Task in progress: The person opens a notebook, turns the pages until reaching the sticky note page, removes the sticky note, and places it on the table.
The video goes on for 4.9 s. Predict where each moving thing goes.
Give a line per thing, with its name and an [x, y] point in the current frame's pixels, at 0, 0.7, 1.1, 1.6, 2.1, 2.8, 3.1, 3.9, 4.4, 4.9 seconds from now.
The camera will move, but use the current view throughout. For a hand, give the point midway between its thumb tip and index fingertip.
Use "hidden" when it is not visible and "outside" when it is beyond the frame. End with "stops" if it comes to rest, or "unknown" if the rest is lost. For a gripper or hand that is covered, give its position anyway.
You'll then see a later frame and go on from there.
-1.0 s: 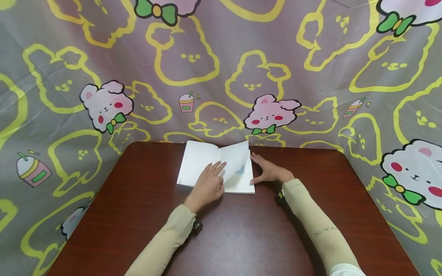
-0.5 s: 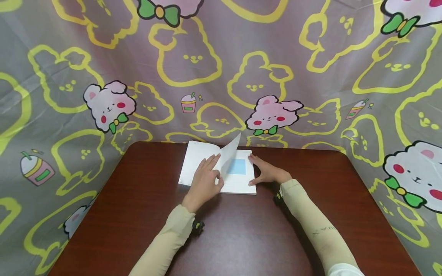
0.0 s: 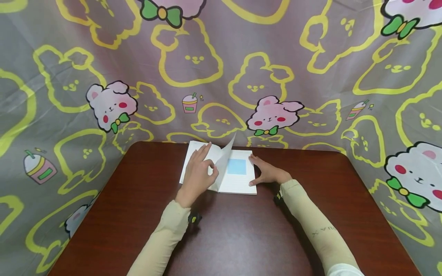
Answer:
left hand: [212, 168] [198, 171] [189, 175] [181, 185] [180, 189] [197, 168] [205, 165] [215, 168] [215, 169] unknown

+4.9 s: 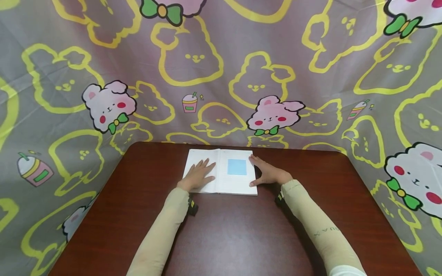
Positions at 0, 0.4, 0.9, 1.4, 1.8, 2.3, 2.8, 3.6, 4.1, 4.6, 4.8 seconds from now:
blue sticky note: [237, 167] [237, 167] [237, 167] [232, 166] [231, 165] [231, 164] [232, 164] [236, 158] [253, 150] [264, 153] [263, 160]

